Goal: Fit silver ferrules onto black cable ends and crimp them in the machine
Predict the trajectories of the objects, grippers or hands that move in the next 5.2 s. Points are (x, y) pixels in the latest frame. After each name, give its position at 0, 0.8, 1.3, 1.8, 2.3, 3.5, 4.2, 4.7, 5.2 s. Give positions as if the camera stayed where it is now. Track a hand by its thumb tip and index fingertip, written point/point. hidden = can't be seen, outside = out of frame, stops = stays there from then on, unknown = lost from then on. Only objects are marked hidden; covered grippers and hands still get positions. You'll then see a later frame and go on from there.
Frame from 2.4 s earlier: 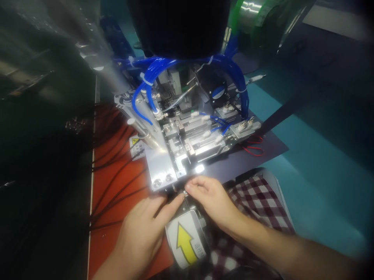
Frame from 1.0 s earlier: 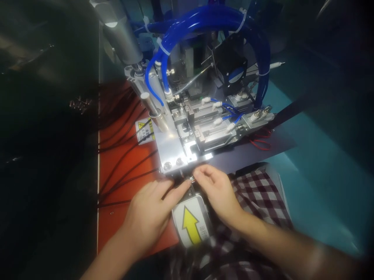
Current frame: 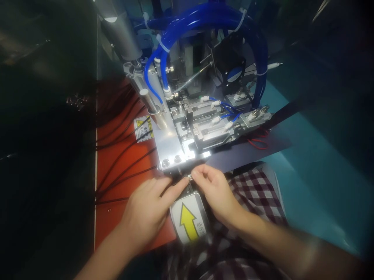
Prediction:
thin black cable: (119, 199) (122, 198) (126, 196) (124, 195) (122, 199) (126, 195) (128, 194) stops
right hand: (191, 169)/(194, 180) (198, 168)/(201, 178) (199, 167)/(195, 177) (192, 173)/(194, 180) (195, 169)/(194, 179) (196, 171)/(200, 180) (196, 173)/(196, 179) (194, 177)/(196, 178) (194, 174)/(197, 179)

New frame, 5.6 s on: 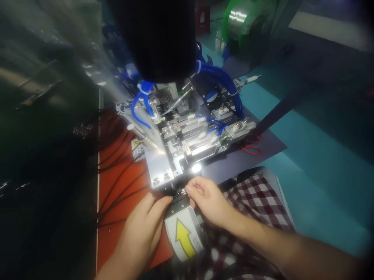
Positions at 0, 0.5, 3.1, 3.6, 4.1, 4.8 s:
left hand: (161, 208)/(171, 201) (118, 233)/(126, 227) outside unknown

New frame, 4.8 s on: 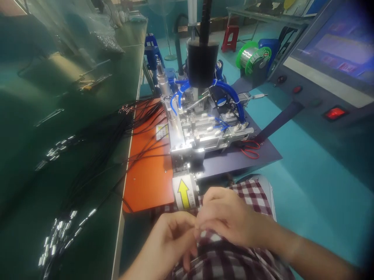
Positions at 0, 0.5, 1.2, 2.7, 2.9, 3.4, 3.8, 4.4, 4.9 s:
thin black cable: (137, 219) (134, 214) (132, 212) (134, 214) stops
left hand: (205, 228)/(204, 237) (196, 215)/(197, 218) (194, 212)/(191, 217) (193, 214)/(192, 224) (193, 216)/(192, 226) (198, 225)/(197, 233) (193, 217)/(191, 227) (190, 214)/(190, 223) (192, 215)/(191, 223)
right hand: (202, 220)/(196, 229) (207, 214)/(195, 212) (206, 216)/(194, 213) (198, 213)/(196, 217) (196, 212)/(197, 218) (197, 215)/(196, 224) (198, 216)/(199, 223) (201, 205)/(198, 207) (195, 216)/(196, 221)

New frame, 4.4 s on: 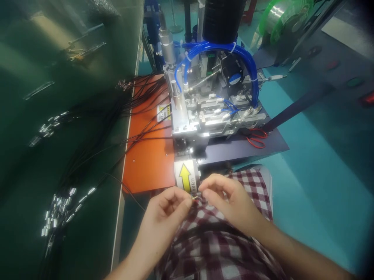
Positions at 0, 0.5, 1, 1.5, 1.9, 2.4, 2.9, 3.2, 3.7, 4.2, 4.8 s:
left hand: (192, 199)/(191, 208) (194, 200)/(192, 208) (195, 202)/(193, 211) (193, 204)/(193, 211) (192, 204)/(193, 213) (193, 201)/(193, 208) (195, 201)/(196, 206) (194, 207)/(197, 210) (190, 210)/(196, 208) (189, 207)/(193, 210) (191, 199)/(191, 203)
right hand: (203, 190)/(200, 193) (196, 201)/(197, 206) (203, 198)/(198, 205) (197, 200)/(198, 205) (196, 204)/(197, 206) (202, 202)/(201, 209) (196, 199)/(199, 207) (202, 201)/(203, 208) (206, 198)/(204, 207) (200, 199)/(199, 206) (201, 200)/(198, 206)

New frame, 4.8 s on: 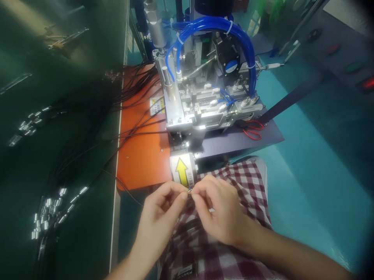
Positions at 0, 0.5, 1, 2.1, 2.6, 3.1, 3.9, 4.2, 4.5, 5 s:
left hand: (188, 193)/(188, 197) (188, 195)/(188, 198) (187, 192)/(187, 197) (186, 194)/(186, 197) (185, 198)/(186, 202) (187, 196)/(185, 203) (191, 202)/(191, 206) (190, 199)/(190, 202) (191, 198)/(190, 201) (190, 201)/(189, 207)
right hand: (198, 194)/(195, 200) (196, 191)/(194, 195) (192, 190)/(191, 196) (189, 191)/(190, 193) (190, 193)/(191, 196) (191, 195)/(192, 199) (195, 188)/(193, 194) (193, 198)/(194, 201) stops

